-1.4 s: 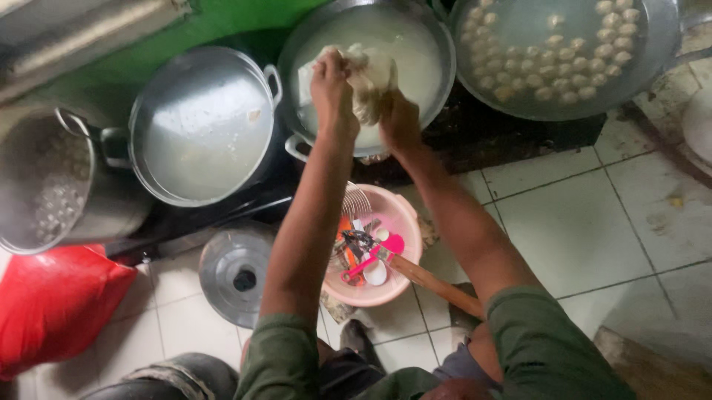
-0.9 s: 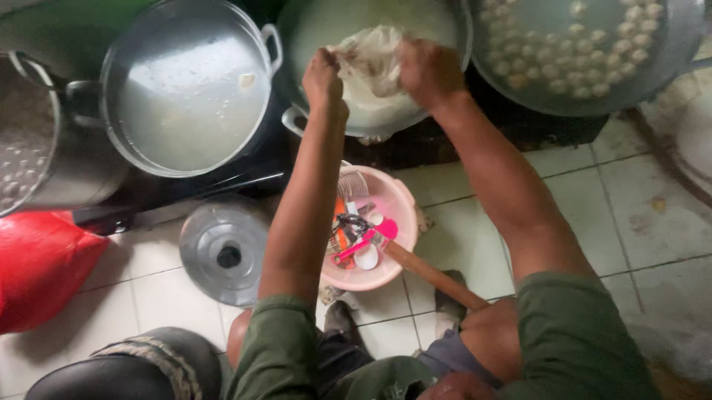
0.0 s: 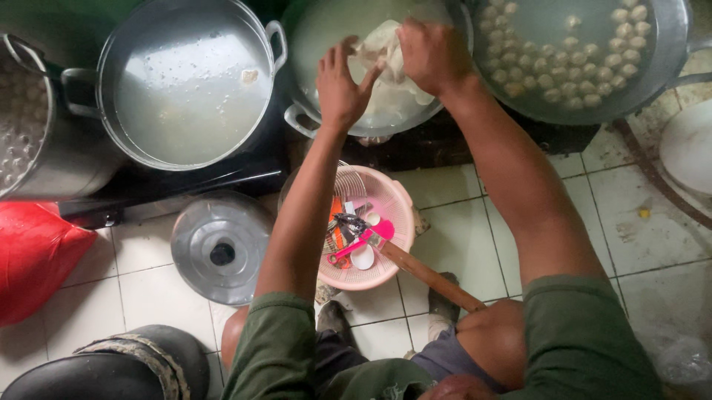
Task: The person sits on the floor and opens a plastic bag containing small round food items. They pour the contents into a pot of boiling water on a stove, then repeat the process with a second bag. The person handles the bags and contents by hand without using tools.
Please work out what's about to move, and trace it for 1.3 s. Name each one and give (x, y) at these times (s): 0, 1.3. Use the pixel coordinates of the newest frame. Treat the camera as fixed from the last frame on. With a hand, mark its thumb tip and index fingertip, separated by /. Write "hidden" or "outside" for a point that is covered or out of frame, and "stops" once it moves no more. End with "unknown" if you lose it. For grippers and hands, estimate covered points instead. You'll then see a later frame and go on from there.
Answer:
thin yellowish-white plastic bag: (384, 58) (405, 37)
left hand: (374, 64)/(353, 45) (380, 23)/(377, 6)
right hand: (398, 32)/(407, 35) (438, 19)/(438, 10)

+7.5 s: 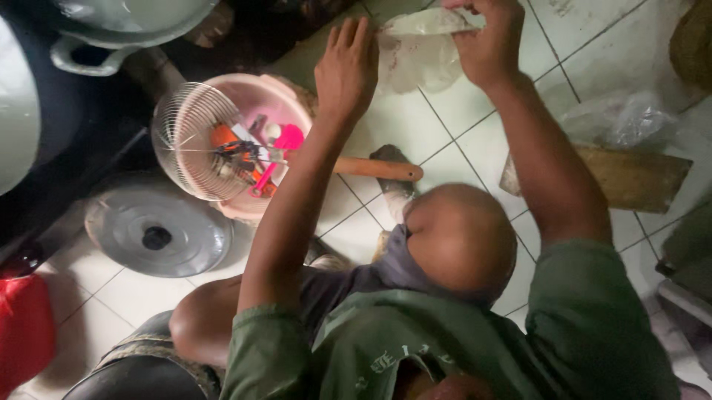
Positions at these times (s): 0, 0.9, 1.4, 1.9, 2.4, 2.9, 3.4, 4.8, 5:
thin yellowish-white plastic bag: (421, 47) (387, 102) (420, 105) (409, 123) (413, 129) (423, 128) (430, 127) (410, 136) (405, 137)
pale rounded food piece: hidden hidden hidden hidden hidden hidden hidden (439, 153) (470, 249)
left hand: (377, 39)/(371, 26) (392, 154)/(387, 139) (413, 108)/(408, 95) (392, 115)/(388, 114) (400, 119)/(394, 119) (400, 125)/(399, 101) (402, 125)/(410, 102) (383, 142)/(393, 108) (376, 145)/(384, 109)
right hand: (451, 19)/(455, 5) (405, 107)/(408, 84) (416, 128)/(419, 123) (453, 117)/(459, 116) (428, 139)/(440, 114) (450, 131)/(443, 109) (455, 136)/(453, 129) (416, 185)/(409, 159) (497, 287)/(472, 270)

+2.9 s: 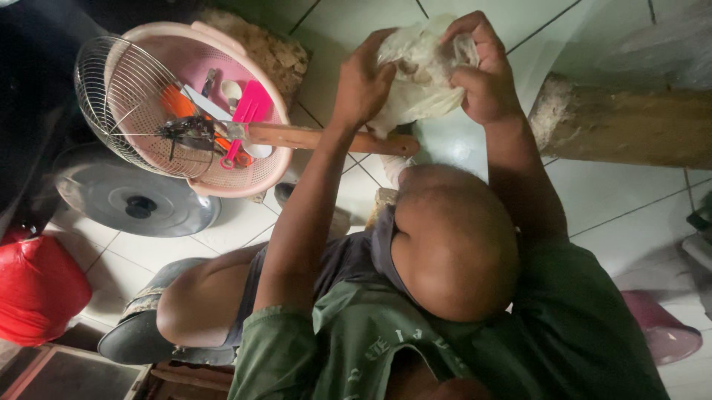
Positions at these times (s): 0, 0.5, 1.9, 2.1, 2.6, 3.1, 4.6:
thin yellowish-white plastic bag: (421, 72) (430, 70) (391, 112) (386, 111) (349, 120) (292, 57) (300, 95)
pale rounded food piece: hidden hidden (399, 214) (421, 388) hidden hidden hidden
left hand: (392, 66)/(391, 29) (393, 67)/(405, 33) (356, 119)/(366, 70) (347, 123)/(355, 70) (319, 98)/(317, 47) (249, 64)/(250, 32) (273, 84)/(273, 66)
right hand: (456, 77)/(448, 48) (458, 96)/(455, 89) (366, 256)/(358, 218) outside (247, 164)/(240, 137) outside (297, 76)/(307, 68)

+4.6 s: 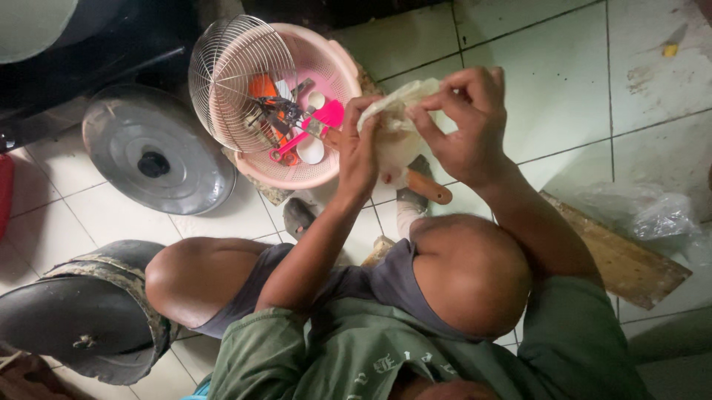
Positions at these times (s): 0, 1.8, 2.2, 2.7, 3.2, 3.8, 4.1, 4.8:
thin yellowish-white plastic bag: (398, 128) (379, 98) (379, 107) (379, 134) (383, 120) (367, 119) (366, 118) (371, 126)
left hand: (376, 114)/(382, 102) (334, 83)/(341, 64) (343, 84)/(368, 69) (349, 95)/(367, 93) (337, 94)/(357, 79) (318, 98)/(332, 80) (318, 102)/(324, 81) (323, 110)/(324, 95)
right hand: (412, 113)/(425, 110) outside (389, 116)/(392, 84) (403, 154)/(397, 129) (417, 120)/(413, 97) (407, 99)/(402, 82) (399, 103)/(399, 91) (412, 91)/(406, 88)

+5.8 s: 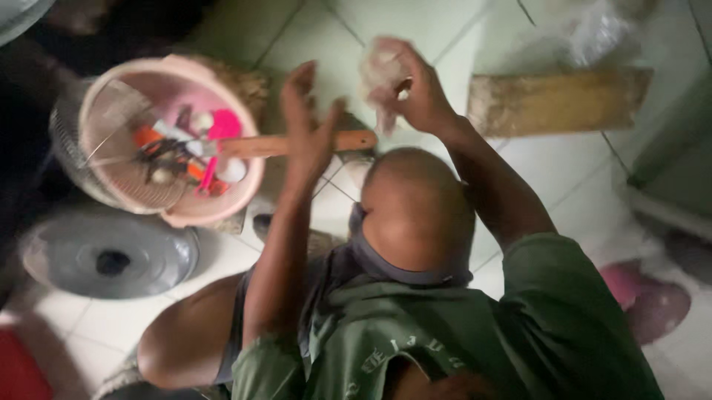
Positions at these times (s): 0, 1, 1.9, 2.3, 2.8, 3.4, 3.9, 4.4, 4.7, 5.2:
thin yellowish-white plastic bag: (384, 80) (502, 56) (448, 91) (419, 110) (421, 122) (417, 96) (434, 61) (487, 90) (515, 96) (482, 97)
clear crinkled plastic bag: (584, 36) (578, 45) (400, 50) (441, 50) (424, 59) (451, 71) (458, 53) (545, 95) (583, 118) (509, 94)
left hand: (341, 107)/(311, 71) (238, 194)/(233, 184) (404, 78)/(388, 70) (406, 72)/(403, 66) (382, 41)/(378, 37) (406, 93)/(408, 87) (421, 82)/(433, 73) (449, 95)/(461, 88) (468, 87)/(475, 82) (288, 131)/(295, 98)
right hand: (374, 95)/(385, 37) (504, 38)/(536, 23) (386, 124)/(362, 112) (426, 94)/(412, 64) (432, 104)/(423, 79) (447, 71)/(425, 57) (426, 83)/(440, 76) (465, 146)/(512, 75) (473, 162)/(557, 77) (526, 96)/(518, 100)

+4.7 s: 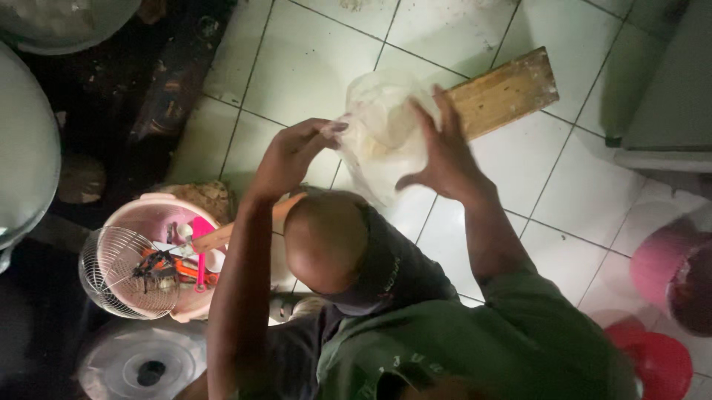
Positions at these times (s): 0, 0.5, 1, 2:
thin yellowish-white plastic bag: (386, 124) (408, 129) hidden hidden
clear crinkled plastic bag: (386, 128) (410, 120) hidden hidden
left hand: (332, 135)/(344, 128) (218, 218)/(217, 192) (101, 370)/(96, 356) (246, 313)/(229, 295)
right hand: (396, 186)/(414, 98) (442, 113)/(439, 119) outside (275, 219)/(250, 189)

